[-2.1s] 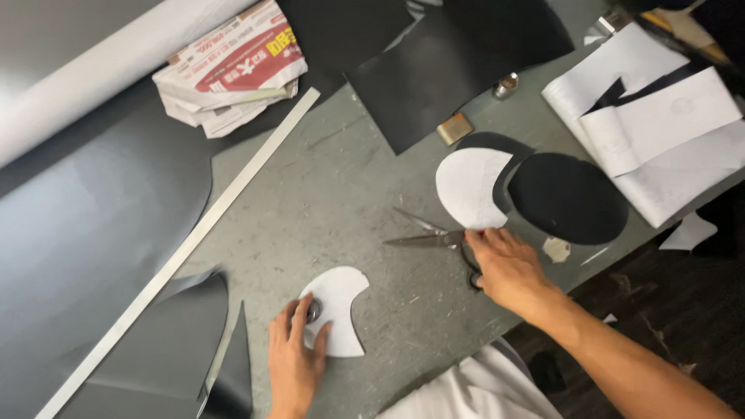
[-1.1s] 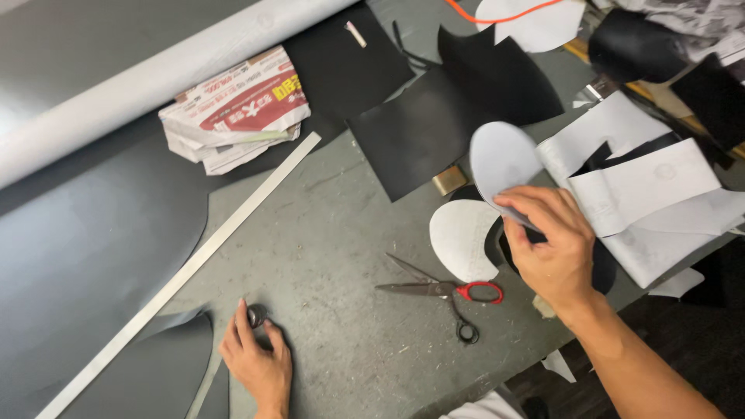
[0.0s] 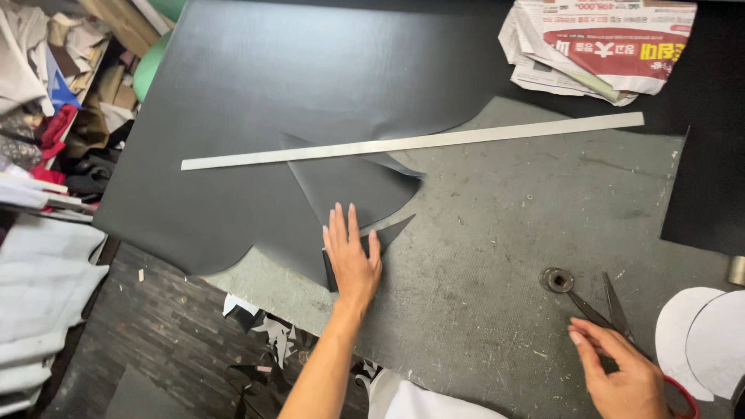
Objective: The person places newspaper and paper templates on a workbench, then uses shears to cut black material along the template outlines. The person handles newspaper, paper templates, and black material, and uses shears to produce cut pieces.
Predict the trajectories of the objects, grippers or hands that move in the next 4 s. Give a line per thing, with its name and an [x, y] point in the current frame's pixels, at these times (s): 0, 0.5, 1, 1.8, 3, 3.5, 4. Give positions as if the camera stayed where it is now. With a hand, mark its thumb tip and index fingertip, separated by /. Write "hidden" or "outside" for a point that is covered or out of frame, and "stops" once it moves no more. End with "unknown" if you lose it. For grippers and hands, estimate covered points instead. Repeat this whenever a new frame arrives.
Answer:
dark metal socket weight: [559, 280] [559, 280] [559, 280] [592, 349] [615, 371] stops
triangular black leather piece: [355, 200] [454, 265] [432, 225] [514, 298] [467, 298] stops
left hand: [373, 234]/[351, 208] [486, 328]/[494, 306] [408, 205]/[416, 203] [518, 354]/[525, 319] unknown
right hand: [575, 337]/[574, 319] [569, 347]/[566, 327] [614, 327]/[645, 289] [598, 367]/[631, 354] outside unknown

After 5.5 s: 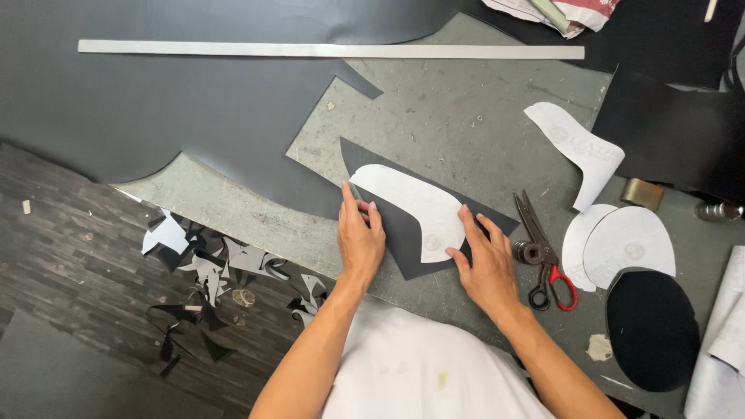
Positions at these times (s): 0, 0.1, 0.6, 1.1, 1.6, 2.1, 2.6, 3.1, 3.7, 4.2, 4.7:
shears with red and black handles: [545, 255] [545, 255] [545, 255] [545, 255] [545, 255] [545, 255] [545, 255] [564, 258] [549, 268] [524, 364] [423, 371]
dark metal socket weight: [530, 253] [530, 253] [528, 252] [527, 251] [489, 245] [479, 247] stops
shiny chrome socket weight: [718, 212] [718, 212] [718, 212] [718, 212] [718, 212] [705, 199] [473, 202] [411, 190] stops
triangular black leather piece: [407, 227] [408, 227] [430, 230] [430, 230] [430, 230] [430, 230] [430, 230] [430, 230] [430, 230] [430, 230] [435, 227]
white L-shaped template with rounded bend: [417, 200] [417, 200] [424, 201] [442, 217] [450, 217] [444, 222] stops
left hand: [373, 208]/[345, 183] [374, 209]/[350, 181] [415, 228]/[400, 191] [433, 242]/[418, 203] [449, 248]/[436, 208] [347, 217]/[326, 189] [378, 210]/[374, 181] [396, 245]/[410, 226] [423, 263]/[435, 244] [420, 274]/[443, 263] [410, 268]/[447, 264]
right hand: [449, 252]/[464, 210] [450, 254]/[465, 213] [470, 251]/[486, 216] [524, 265]/[535, 237] [492, 255]/[505, 226] [684, 190]/[711, 193] [469, 217]/[486, 183] [559, 255]/[573, 244] [538, 312]/[561, 273] [506, 382]/[490, 384] [404, 416]/[407, 394]

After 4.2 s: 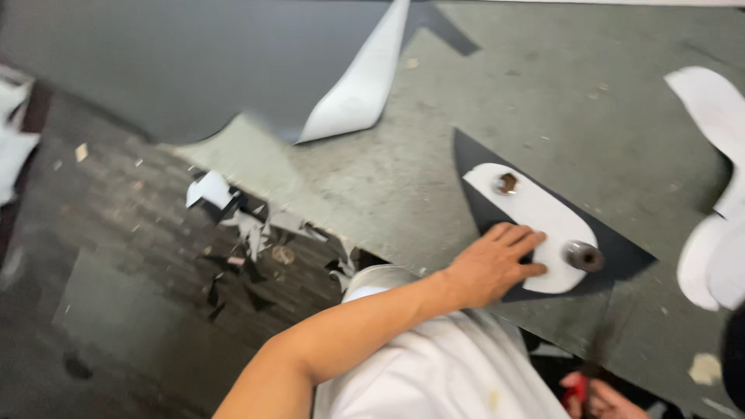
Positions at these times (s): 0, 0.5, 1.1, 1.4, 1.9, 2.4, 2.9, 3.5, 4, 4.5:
shears with red and black handles: [596, 355] [499, 357] [493, 346] [491, 343] [495, 344] [505, 326] [528, 322] [565, 319] [570, 321] [576, 320]
triangular black leather piece: [538, 230] [551, 233] [551, 230] [547, 227] [547, 227] [550, 228] [558, 233] [564, 237] stops
white L-shaped template with rounded bend: [542, 218] [553, 217] [552, 217] [550, 214] [551, 213] [551, 214] [560, 220] [568, 224] stops
left hand: [512, 276]/[545, 267] [505, 272]/[554, 272] [519, 280]/[553, 270] [515, 280]/[552, 270] [517, 281]/[555, 268] [514, 284]/[553, 249] [522, 286]/[561, 241] [529, 290]/[560, 231] stops
right hand: [583, 380]/[557, 374] [477, 412]/[478, 388] [458, 391]/[470, 377] [457, 388]/[469, 376] [463, 387]/[471, 375] [474, 375]/[481, 359] [506, 370]/[507, 358] [565, 379]/[559, 367] [569, 379]/[567, 371] [584, 382]/[583, 374]

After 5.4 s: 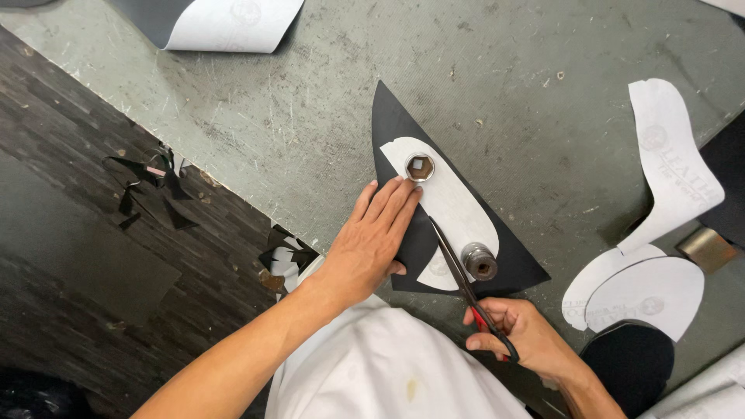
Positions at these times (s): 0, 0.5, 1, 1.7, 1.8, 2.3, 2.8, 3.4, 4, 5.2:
shears with red and black handles: [461, 282] [465, 275] [462, 261] [457, 253] [457, 253] [445, 237] [436, 230] [424, 221] [462, 176] [459, 227]
triangular black leather piece: [433, 219] [436, 220] [435, 219] [440, 221] [441, 223] [438, 222] [431, 221] [428, 215] [439, 199] [438, 194]
white L-shaped template with rounded bend: [453, 212] [456, 213] [456, 211] [455, 213] [457, 214] [450, 209] [443, 204] [438, 202] [436, 200] [436, 195]
left hand: [401, 275]/[417, 192] [404, 277]/[419, 192] [393, 225]/[403, 181] [393, 233]/[398, 169] [394, 233]/[399, 168] [395, 234]/[395, 149] [393, 236]/[388, 139] [379, 236]/[355, 132] [393, 220]/[418, 191] [427, 231]/[404, 188]
right hand: [464, 343]/[468, 328] [466, 330]/[468, 313] [464, 316]/[468, 300] [458, 313]/[463, 293] [457, 309]/[461, 289] [446, 292]/[452, 276] [432, 283]/[441, 265] [424, 278]/[433, 259] [438, 218]/[486, 174] [436, 259]/[484, 231]

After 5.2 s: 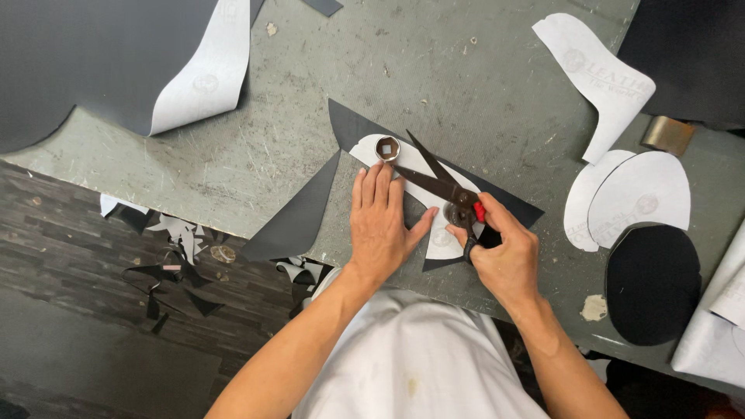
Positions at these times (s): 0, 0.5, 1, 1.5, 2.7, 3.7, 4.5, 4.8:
shears with red and black handles: [459, 196] [492, 255] [351, 298] [325, 240] [337, 242] [386, 268] [420, 270] [435, 272]
triangular black leather piece: [433, 177] [420, 172] [412, 170] [397, 163] [397, 158] [414, 151] [427, 150] [427, 151]
white L-shaped template with rounded bend: [428, 175] [429, 169] [408, 156] [393, 147] [394, 141] [417, 143] [435, 148] [436, 146]
left hand: [433, 209]/[400, 178] [451, 232]/[470, 191] [425, 210]/[443, 217] [406, 212]/[430, 211] [400, 208]/[431, 207] [419, 210]/[465, 196] [424, 212]/[462, 163] [426, 215]/[458, 174]
right hand: [450, 230]/[481, 191] [454, 294]/[467, 275] [298, 333]/[312, 317] [283, 226]/[294, 226] [289, 226]/[297, 232] [343, 276]/[356, 275] [384, 295]/[396, 290] [400, 298]/[413, 292]

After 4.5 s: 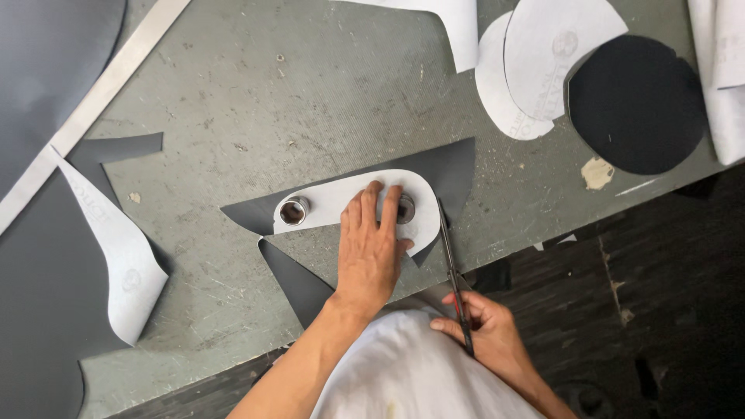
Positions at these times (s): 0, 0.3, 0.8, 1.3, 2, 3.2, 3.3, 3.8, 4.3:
shears with red and black handles: [452, 275] [466, 266] [479, 253] [491, 242] [507, 226] [509, 168] [507, 164] [490, 156] [476, 150]
triangular black leather piece: [363, 189] [365, 186] [363, 187] [361, 188] [357, 192] [357, 183] [357, 182] [342, 186] [342, 195]
white L-shaped template with rounded bend: [361, 196] [363, 190] [363, 190] [362, 191] [363, 194] [362, 186] [361, 183] [346, 188] [351, 197]
left hand: [405, 244]/[396, 184] [409, 243]/[402, 193] [406, 242]/[412, 184] [408, 241]/[408, 180] [399, 248]/[391, 180] [401, 231]/[386, 173] [398, 233]/[384, 173] [413, 229]/[368, 189] [347, 208]/[283, 196]
right hand: [436, 325]/[445, 308] [452, 317]/[461, 298] [477, 306]/[481, 288] [494, 295]/[498, 280] [515, 279]/[521, 260] [534, 214]/[539, 188] [534, 207]/[540, 183] [520, 196]/[522, 171] [511, 188]/[507, 160]

